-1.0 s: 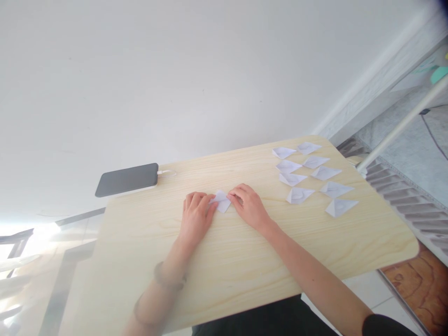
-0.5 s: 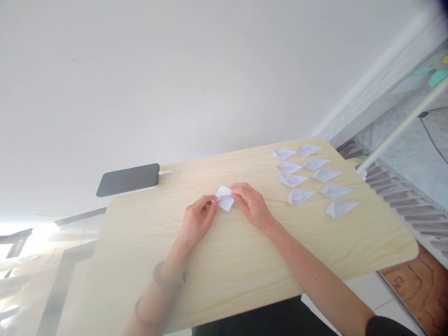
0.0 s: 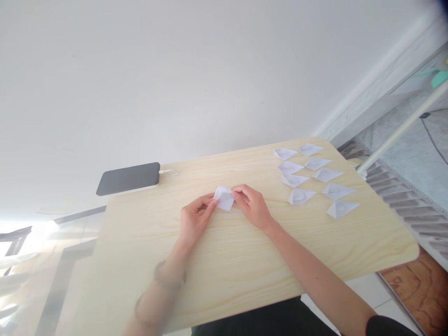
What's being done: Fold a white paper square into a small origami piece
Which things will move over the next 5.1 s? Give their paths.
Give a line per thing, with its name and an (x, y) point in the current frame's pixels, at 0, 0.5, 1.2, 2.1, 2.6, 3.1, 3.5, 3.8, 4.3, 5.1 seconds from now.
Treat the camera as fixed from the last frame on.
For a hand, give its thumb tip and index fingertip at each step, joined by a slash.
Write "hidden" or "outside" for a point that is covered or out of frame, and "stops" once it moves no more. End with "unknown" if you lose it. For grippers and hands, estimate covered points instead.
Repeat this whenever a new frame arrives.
folded white origami paper: (224, 198) (224, 202) (219, 209) (220, 208) (221, 207) (219, 214) (221, 206) (220, 208) (222, 203) (214, 209)
left hand: (217, 203)/(218, 204) (218, 201)/(214, 191) (218, 202)/(218, 202) (220, 207)/(220, 201) (219, 208)/(222, 205) (216, 203)/(220, 206) (217, 201)/(220, 201) (217, 204)/(222, 206) (214, 204)/(220, 205) (218, 208)/(218, 206)
right hand: (235, 194)/(232, 196) (234, 197)/(232, 199) (227, 203)/(227, 202) (227, 202)/(232, 211) (228, 201)/(238, 212) (226, 207)/(237, 216) (228, 202)/(238, 213) (228, 203)/(238, 213) (231, 199)/(234, 209) (226, 210)/(236, 219)

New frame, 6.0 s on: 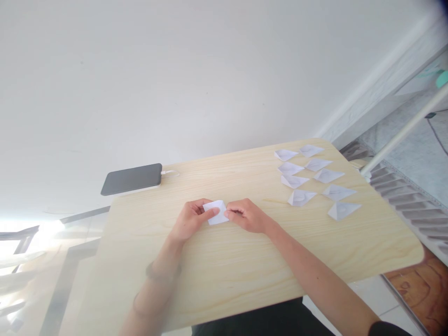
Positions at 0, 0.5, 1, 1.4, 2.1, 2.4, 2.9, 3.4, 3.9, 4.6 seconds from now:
folded white origami paper: (216, 212) (219, 218) (217, 201) (216, 203) (223, 201) stops
left hand: (219, 210)/(220, 209) (220, 217)/(221, 216) (221, 211)/(220, 202) (222, 214)/(220, 206) (209, 204)/(215, 203) (213, 209)/(219, 205) (215, 206)/(217, 206) stops
right hand: (227, 214)/(241, 220) (227, 214)/(239, 220) (231, 202)/(234, 212) (229, 205)/(238, 215) (235, 200)/(227, 201) (229, 210)/(224, 204) (229, 201)/(228, 204) (230, 198)/(231, 202) (226, 198)/(234, 204) (228, 209)/(229, 201)

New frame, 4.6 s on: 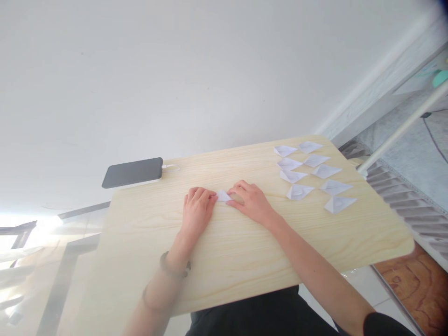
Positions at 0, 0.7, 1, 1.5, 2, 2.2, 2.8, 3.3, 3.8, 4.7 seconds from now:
left hand: (217, 198)/(217, 196) (218, 202)/(222, 198) (219, 204)/(222, 200) (219, 206)/(223, 204) stops
right hand: (228, 202)/(229, 195) (230, 199)/(226, 196) (230, 200)/(226, 199) stops

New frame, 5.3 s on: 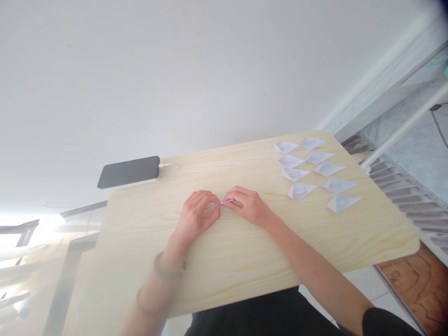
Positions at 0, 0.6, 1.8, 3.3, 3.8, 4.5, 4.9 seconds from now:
folded white origami paper: (221, 203) (221, 203) (222, 205) (222, 207) (222, 208) (220, 202) (217, 193)
left hand: (218, 207)/(220, 205) (217, 207)/(220, 206) (219, 208)/(221, 207) (219, 208)/(221, 208) (220, 209)/(221, 209) (219, 208)/(221, 202) (213, 199)/(215, 194)
right hand: (227, 205)/(225, 204) (227, 205)/(226, 204) (227, 206)/(224, 207) (229, 207)/(225, 208) (229, 208)/(227, 210) (234, 202)/(231, 203) (226, 197)/(225, 194)

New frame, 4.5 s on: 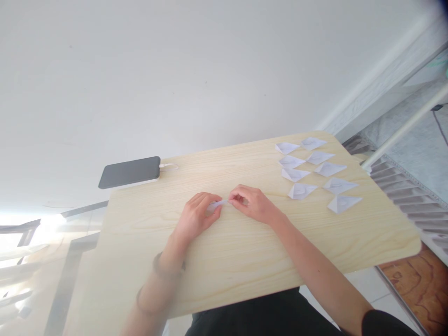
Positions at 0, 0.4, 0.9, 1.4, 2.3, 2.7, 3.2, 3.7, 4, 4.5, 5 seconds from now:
folded white origami paper: (221, 203) (217, 194) (225, 193) (222, 199) (222, 201) (222, 196) (220, 194) (219, 195) (218, 196) stops
left hand: (219, 209)/(221, 203) (214, 199)/(215, 195) (220, 203)/(225, 197) (222, 207)/(220, 191) (222, 208)/(224, 197) (222, 205)/(223, 194) (220, 202)/(219, 191) (218, 201)/(218, 196) (214, 201)/(214, 205) (218, 200)/(219, 194) (217, 197)/(221, 194)
right hand: (234, 202)/(231, 204) (226, 198)/(225, 195) (228, 197)/(226, 192) (225, 206)/(221, 194) (228, 205)/(221, 196) (229, 203)/(222, 192) (228, 199)/(225, 194) (226, 198)/(220, 196) (227, 199)/(219, 197) (230, 199)/(222, 197) (231, 200)/(219, 198)

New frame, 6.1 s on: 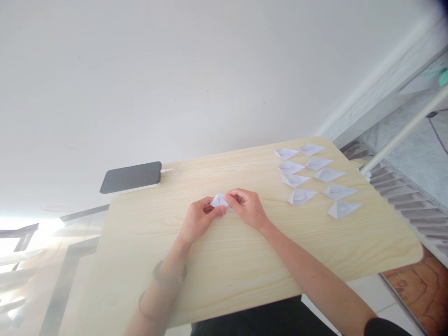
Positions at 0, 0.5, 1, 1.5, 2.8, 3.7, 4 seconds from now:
left hand: (225, 209)/(224, 207) (218, 199)/(218, 199) (218, 188)/(220, 192) (217, 191)/(221, 195) (218, 196)/(221, 197) (214, 193)/(216, 195) (214, 194)/(215, 194)
right hand: (227, 198)/(226, 200) (222, 201)/(222, 201) (222, 199)/(225, 205) (221, 205)/(221, 213) (221, 204)/(224, 212) (222, 204)/(223, 210) (222, 202)/(221, 202)

